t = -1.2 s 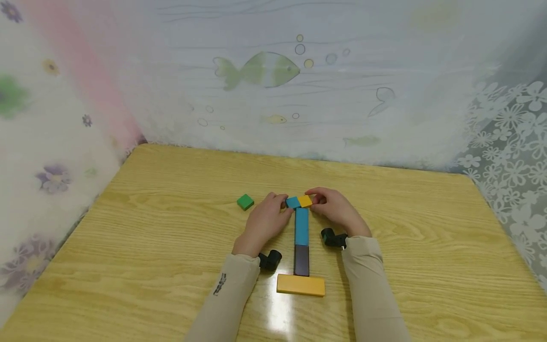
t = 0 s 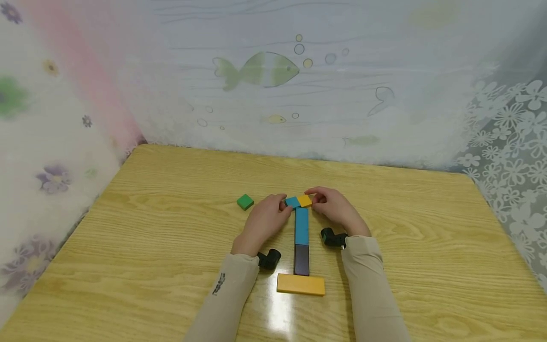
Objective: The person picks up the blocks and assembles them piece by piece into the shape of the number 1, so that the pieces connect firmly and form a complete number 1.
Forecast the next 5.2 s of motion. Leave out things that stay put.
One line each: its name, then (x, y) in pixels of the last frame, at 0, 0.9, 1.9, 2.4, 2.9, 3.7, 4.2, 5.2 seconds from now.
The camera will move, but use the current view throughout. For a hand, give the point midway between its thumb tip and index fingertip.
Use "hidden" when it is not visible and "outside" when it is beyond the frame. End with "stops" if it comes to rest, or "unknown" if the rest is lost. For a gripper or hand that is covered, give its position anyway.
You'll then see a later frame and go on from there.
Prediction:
small green square block: (245, 201) (245, 201) (245, 201) (247, 203) (244, 200) (247, 202) (253, 202) (268, 205)
left hand: (287, 202) (283, 197) (247, 192) (240, 193) (242, 196) (247, 203) (253, 203) (268, 206)

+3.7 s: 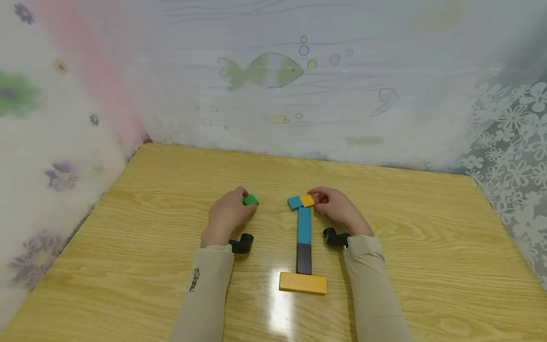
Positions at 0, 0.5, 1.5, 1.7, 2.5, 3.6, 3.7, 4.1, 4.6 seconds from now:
small green square block: (250, 200) (256, 201) (271, 204) (275, 206) (283, 207) (285, 207) (285, 207) (286, 207) hidden
left hand: (250, 202) (256, 202) (271, 205) (275, 208) (282, 210) stops

